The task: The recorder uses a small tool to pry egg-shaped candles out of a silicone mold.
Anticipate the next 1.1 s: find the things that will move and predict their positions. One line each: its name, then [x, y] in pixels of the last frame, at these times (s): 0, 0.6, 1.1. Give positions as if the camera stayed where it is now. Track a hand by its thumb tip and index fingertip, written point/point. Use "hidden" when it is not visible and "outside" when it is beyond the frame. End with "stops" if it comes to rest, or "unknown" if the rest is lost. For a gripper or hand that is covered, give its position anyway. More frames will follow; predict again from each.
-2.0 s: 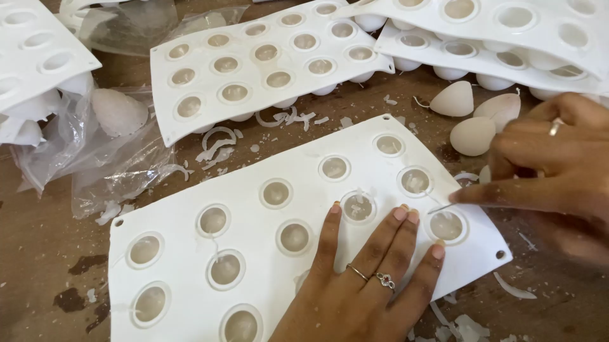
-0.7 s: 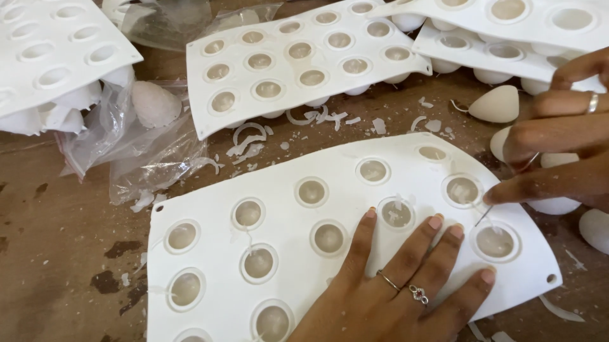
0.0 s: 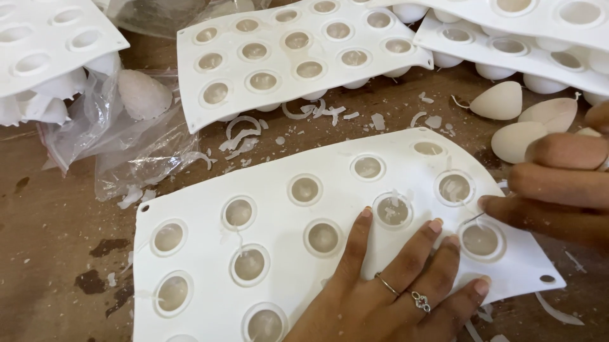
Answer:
thin metal needle tool: [477, 217] [461, 226] [476, 221]
left hand: [452, 334]/[478, 286] [449, 329]/[471, 287] [464, 340]/[485, 293]
right hand: [543, 196]/[502, 206] [488, 226]/[477, 224] [500, 210]/[483, 216]

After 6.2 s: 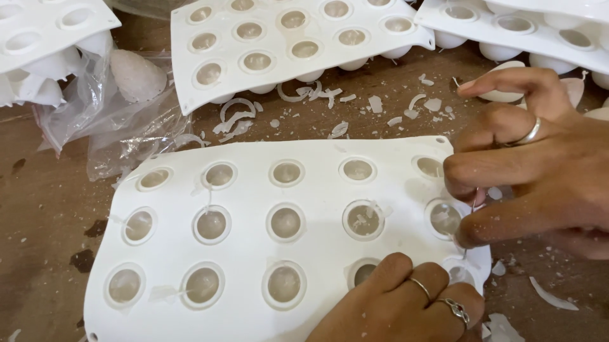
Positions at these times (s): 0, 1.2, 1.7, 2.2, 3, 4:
white silicone egg mold: [285, 226] [292, 227] stops
thin metal needle tool: [472, 211] [474, 254] [472, 264] [479, 269] [528, 237] [485, 245]
left hand: [465, 329]/[444, 320] outside/[452, 341] [487, 341]/outside outside outside outside
right hand: [526, 202]/[476, 241] [519, 240]/[472, 265] [514, 236]/[477, 266] [520, 243]/[484, 272] [555, 228]/[521, 265] [531, 219]/[499, 231]

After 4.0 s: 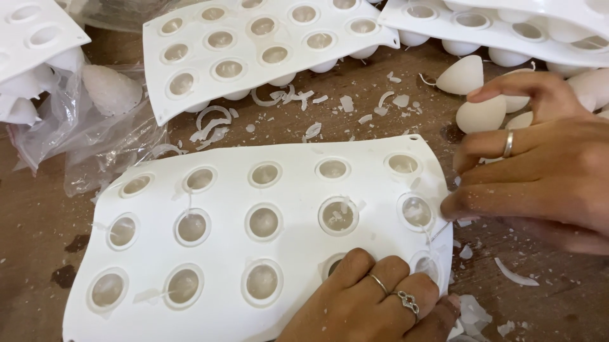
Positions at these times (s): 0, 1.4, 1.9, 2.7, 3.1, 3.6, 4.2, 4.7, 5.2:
thin metal needle tool: [443, 228] hidden [428, 250] [435, 262] [433, 266] [439, 273] [434, 283] stops
left hand: [436, 327]/[436, 319] [430, 312]/[433, 311] [439, 299]/[419, 314] [435, 311]/[423, 313] [429, 327]/[438, 309] [427, 325]/[441, 310] [413, 323]/[431, 307] [410, 320]/[430, 303] [410, 321]/[418, 307]

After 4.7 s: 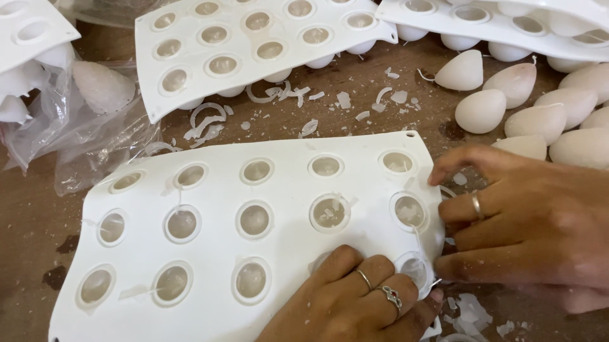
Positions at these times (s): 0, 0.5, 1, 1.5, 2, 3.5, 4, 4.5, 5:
thin metal needle tool: [437, 281] [434, 283] [439, 279] [441, 271] [428, 280] [438, 232] [437, 261] [419, 283] [406, 266]
left hand: [412, 323]/[432, 306] [412, 324]/[420, 309] [408, 333]/[427, 304] [407, 334]/[427, 302] [403, 333]/[425, 302] [411, 341]/[434, 292] [411, 337]/[431, 294] [410, 328]/[427, 301] [408, 332]/[423, 302]
right hand: [496, 288]/[443, 267] [454, 291]/[437, 272] [452, 278]/[439, 274] [466, 270]/[460, 270] [464, 280]/[440, 268] [477, 232]/[478, 229] [462, 254]/[459, 251] [446, 296]/[434, 277] [433, 279]/[422, 265]

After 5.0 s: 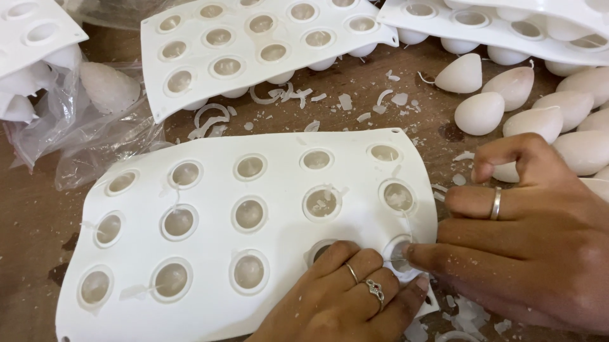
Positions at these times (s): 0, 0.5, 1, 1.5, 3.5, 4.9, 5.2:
white silicone egg mold: [248, 218] [238, 216] [243, 215] [243, 216] [244, 218] [273, 237] [279, 233]
thin metal needle tool: [399, 258] [475, 214] [446, 226] hidden hidden [458, 149] [404, 241]
left hand: [400, 322]/[415, 293] [400, 316]/[403, 293] [401, 314]/[384, 305] [388, 308]/[387, 245] [405, 316]/[408, 295] outside/[412, 249] outside/[336, 287]
right hand: [425, 271]/[414, 256] [446, 248]/[411, 257] [408, 282]/[393, 274] [461, 321]/[423, 276] unknown

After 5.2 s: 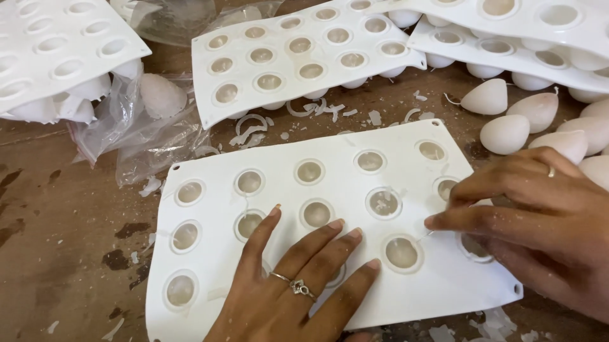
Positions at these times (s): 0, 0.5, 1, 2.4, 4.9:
white silicone egg mold: [317, 217] [312, 216] [312, 211] [311, 206] [311, 206]
thin metal needle tool: [428, 234] [431, 246] [435, 246] [425, 250] [427, 245]
left hand: [378, 335]/[367, 265] [413, 295]/[437, 263] [415, 295]/[443, 255] [391, 278]/[419, 255] [395, 270]/[414, 242]
right hand: [485, 239]/[438, 220] [477, 247]/[442, 241] [473, 270]/[442, 243] [448, 267]/[434, 243] [452, 253]/[435, 233]

